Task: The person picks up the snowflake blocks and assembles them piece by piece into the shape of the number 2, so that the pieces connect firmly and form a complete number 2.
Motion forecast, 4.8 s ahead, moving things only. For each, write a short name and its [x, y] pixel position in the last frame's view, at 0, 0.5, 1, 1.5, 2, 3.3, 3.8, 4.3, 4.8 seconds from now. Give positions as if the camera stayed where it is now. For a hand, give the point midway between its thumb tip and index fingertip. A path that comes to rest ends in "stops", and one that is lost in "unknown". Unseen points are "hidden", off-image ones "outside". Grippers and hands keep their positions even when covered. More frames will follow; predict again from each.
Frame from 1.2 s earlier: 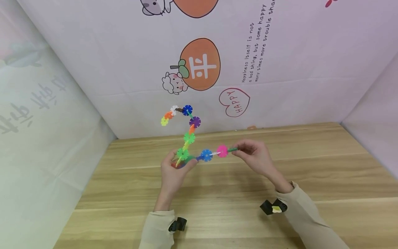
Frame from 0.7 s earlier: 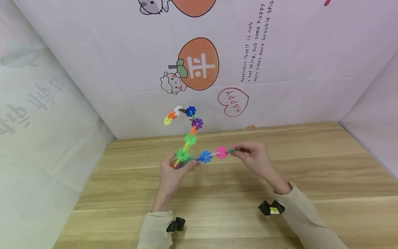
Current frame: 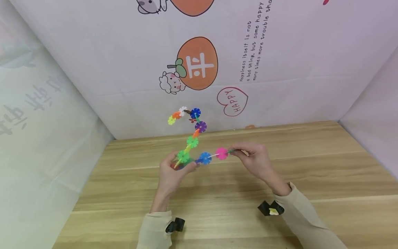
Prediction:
colorful snowflake block number 2: [192, 142] [196, 144] [192, 141] [192, 140] [189, 140] [193, 141] [194, 144] [197, 146] [198, 148]
left hand: [196, 159] [200, 160] [199, 159] [199, 158] [197, 157] [193, 157] [200, 161] [204, 162] [205, 166]
right hand: [233, 152] [235, 150] [235, 147] [233, 149] [232, 148] [231, 153] [237, 151] [240, 154] [240, 161]

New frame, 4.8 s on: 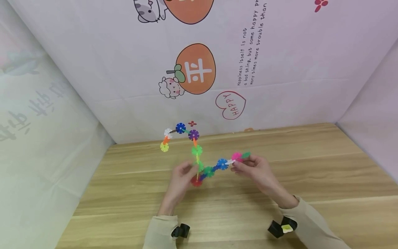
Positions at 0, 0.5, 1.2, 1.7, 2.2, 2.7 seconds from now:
colorful snowflake block number 2: [197, 151] [194, 152] [199, 158] [204, 165] [213, 177] [221, 189]
left hand: [204, 168] [204, 169] [207, 174] [210, 183] [215, 194] [220, 203]
right hand: [238, 162] [240, 165] [245, 172] [248, 186] [252, 202] [255, 217]

